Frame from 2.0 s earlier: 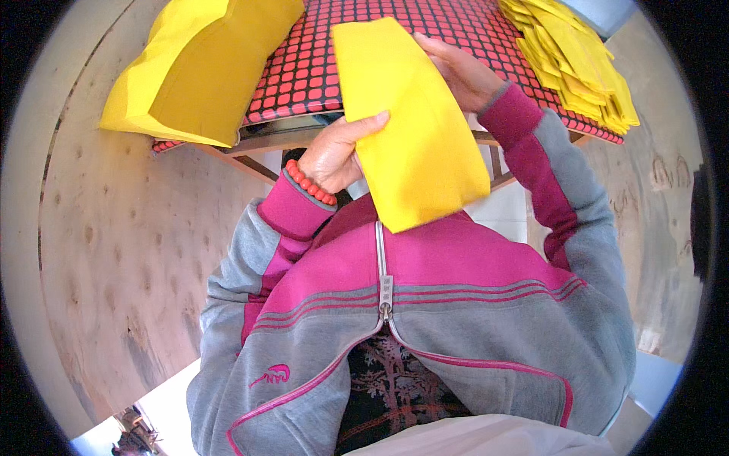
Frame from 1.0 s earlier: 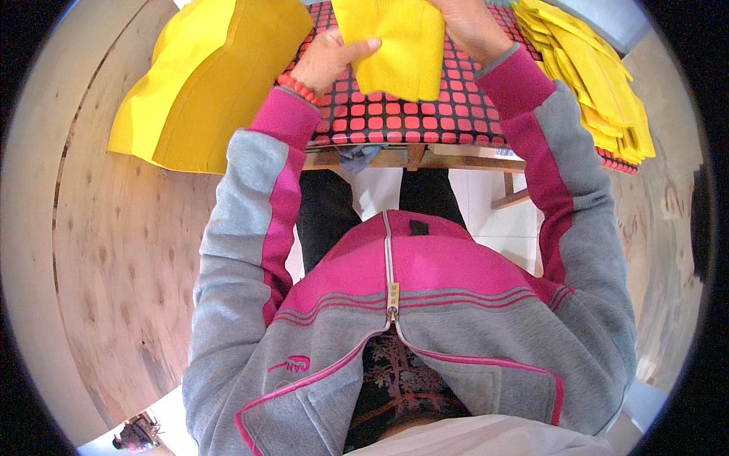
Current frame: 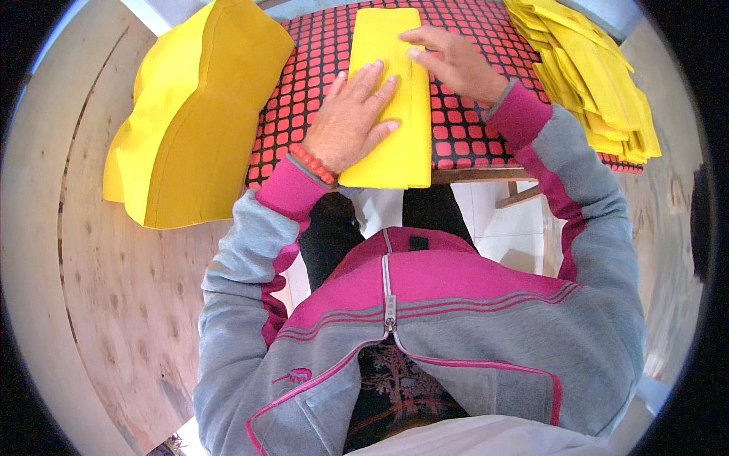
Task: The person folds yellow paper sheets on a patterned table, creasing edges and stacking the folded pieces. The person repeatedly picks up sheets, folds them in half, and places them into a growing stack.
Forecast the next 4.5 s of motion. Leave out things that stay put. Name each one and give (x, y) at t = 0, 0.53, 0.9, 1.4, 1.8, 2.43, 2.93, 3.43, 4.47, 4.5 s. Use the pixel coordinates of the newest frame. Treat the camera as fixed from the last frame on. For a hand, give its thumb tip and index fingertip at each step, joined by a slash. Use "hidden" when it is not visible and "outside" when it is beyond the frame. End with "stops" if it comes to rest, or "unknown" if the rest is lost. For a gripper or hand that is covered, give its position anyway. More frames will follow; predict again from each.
folded yellow paper: (390, 97) (392, 99) (393, 99) (391, 99) (389, 118) (385, 107) (389, 97) (414, 104) (507, 146) (508, 151)
left hand: (392, 124)/(392, 79) (410, 150)/(400, 102) (407, 176)/(405, 113) (393, 187)/(397, 129) (408, 94)/(417, 68) (389, 246)/(402, 221) (327, 171)/(355, 173) (397, 189)/(412, 194) (420, 134)/(456, 166) (415, 120)/(455, 148)
right hand: (412, 55)/(403, 40) (380, 94)/(354, 77) (374, 55)/(356, 42) (379, 19)/(375, 8) (364, 37)/(356, 27) (366, 30)/(358, 19) (458, 40)/(425, 37) (436, 208)/(421, 197) (576, 225)/(562, 200) (579, 232)/(565, 204)

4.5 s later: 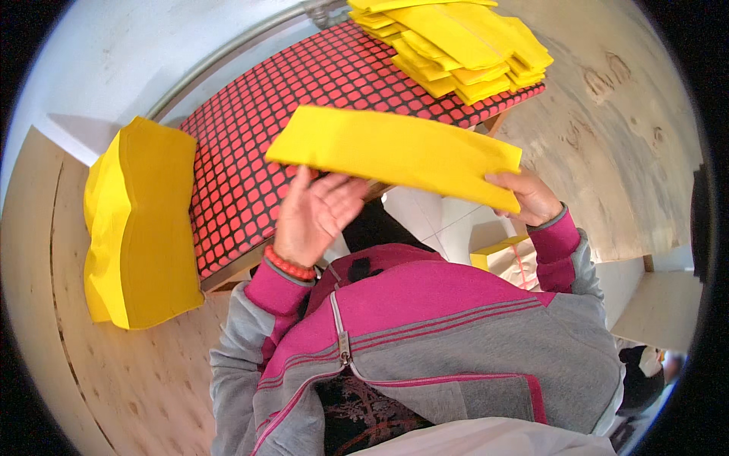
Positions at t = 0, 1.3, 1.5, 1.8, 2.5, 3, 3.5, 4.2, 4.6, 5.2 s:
folded yellow paper: (396, 148) (466, 35) (463, 39) (456, 37) (449, 24) stops
bunch of unfolded yellow paper sheets: (107, 219) (107, 219) (107, 219) (107, 219) (107, 219) (107, 219) (107, 219) (107, 219) (107, 219) (113, 253)
left hand: (299, 166)/(346, 171) (428, 36)/(424, 39) (428, 40)/(424, 44) (413, 33)/(414, 44) (365, 140)/(369, 141) (275, 285)/(278, 283) (276, 292)/(279, 290) (259, 311)/(262, 309) (175, 348)/(177, 344) (110, 306)/(114, 288)
right hand: (494, 180)/(471, 164) (522, 28)/(523, 28) (519, 31)/(517, 31) (525, 28)/(520, 29) (451, 108)/(442, 101) (329, 265)/(327, 255) (296, 221)/(286, 216) (285, 220)/(281, 209) (296, 230)/(279, 212) (107, 278)/(99, 281)

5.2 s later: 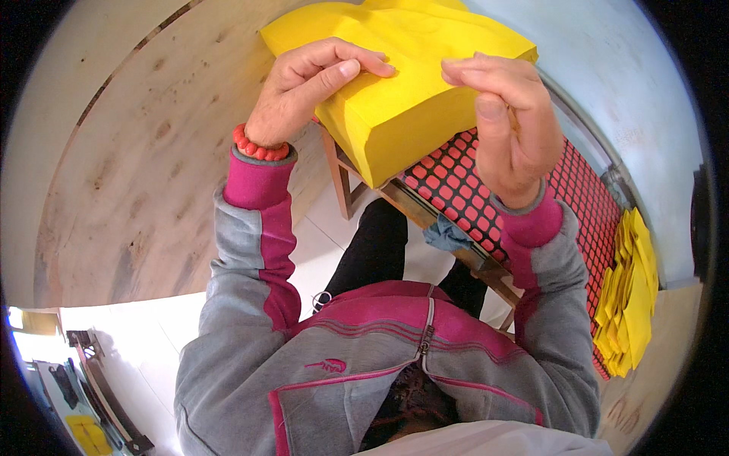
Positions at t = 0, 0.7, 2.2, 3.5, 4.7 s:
left hand: (355, 66)/(382, 70) (338, 68)/(370, 70) (342, 81)/(352, 75) (344, 92)/(347, 84) (346, 98)/(348, 92)
right hand: (468, 90)/(467, 77) (396, 122)/(390, 98) (397, 106)/(400, 94) stops

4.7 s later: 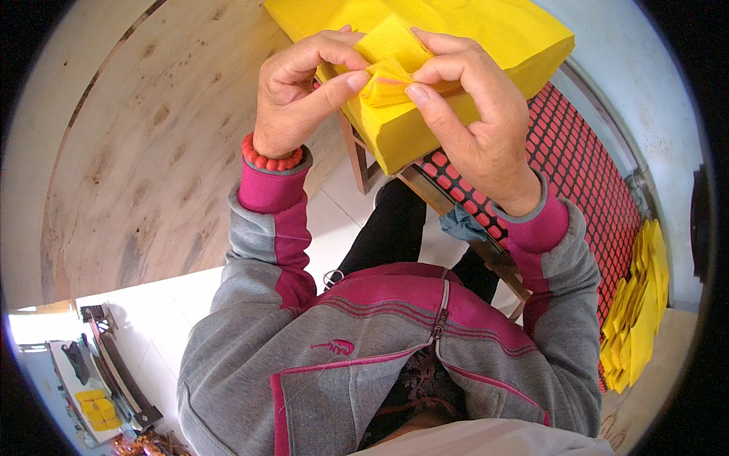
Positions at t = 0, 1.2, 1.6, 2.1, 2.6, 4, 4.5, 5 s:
bunch of unfolded yellow paper sheets: (410, 36) (352, 25) (417, 5) (424, 2) (419, 30) (415, 35) stops
left hand: (358, 79)/(361, 72) (322, 44)/(342, 38) (294, 47)/(317, 40) (291, 59)/(306, 44) (341, 62)/(384, 55) (339, 66)/(360, 60) (358, 61)/(348, 47) (337, 71)/(365, 62)
right hand: (418, 89)/(423, 76) (477, 214)/(483, 203) (468, 219)/(474, 207) (410, 225)/(415, 182) (437, 101)/(436, 71) (423, 92)/(428, 75) (426, 92)/(434, 63) (421, 87)/(427, 68)

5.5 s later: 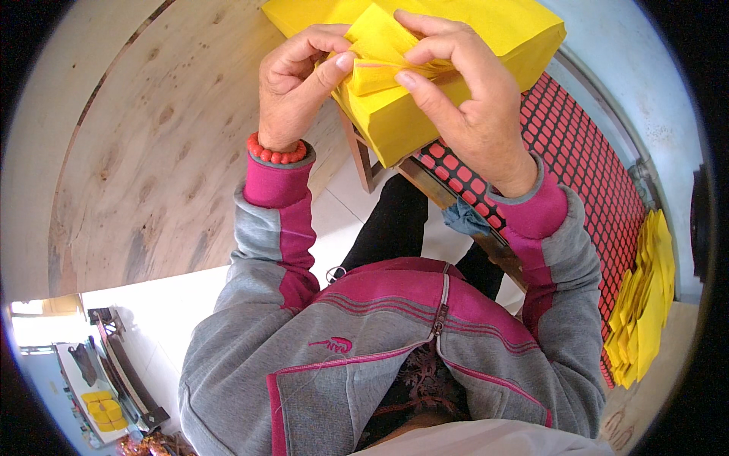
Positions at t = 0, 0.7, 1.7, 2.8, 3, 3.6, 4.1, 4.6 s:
bunch of unfolded yellow paper sheets: (393, 32) (393, 32) (348, 25) (409, 31) (411, 30) (386, 37) (383, 38) (390, 30)
left hand: (344, 57)/(351, 51) (334, 67)/(352, 59) (315, 52)/(340, 39) (338, 60)/(368, 58) (340, 62)/(371, 62) (337, 69)/(368, 68) (336, 80)/(362, 64) (342, 56)/(344, 45)
right hand: (411, 72)/(418, 58) (407, 80)/(414, 67) (432, 281)/(430, 276) (463, 230)/(468, 216) (443, 273)/(446, 261) (414, 88)/(407, 73) (412, 75)/(410, 66) (410, 79)/(412, 59)

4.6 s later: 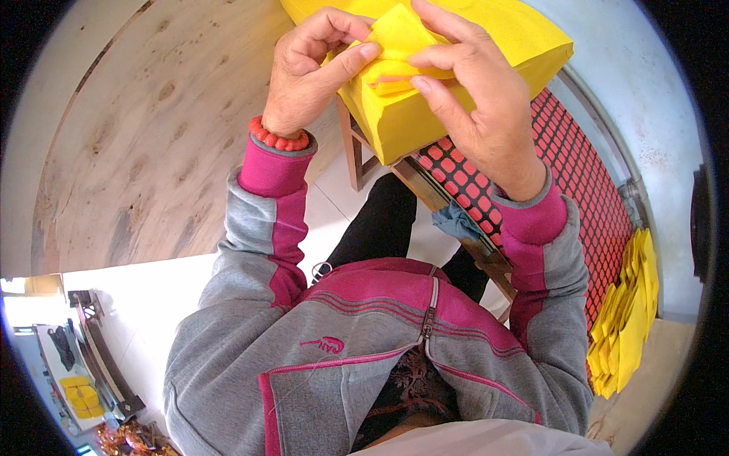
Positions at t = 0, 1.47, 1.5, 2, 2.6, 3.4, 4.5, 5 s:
left hand: (355, 49)/(359, 38) (354, 67)/(368, 59) (356, 68)/(369, 60) (353, 45)/(351, 37) (359, 65)/(368, 58) (360, 54)/(366, 49) (352, 56)/(365, 53) (349, 73)/(364, 55)

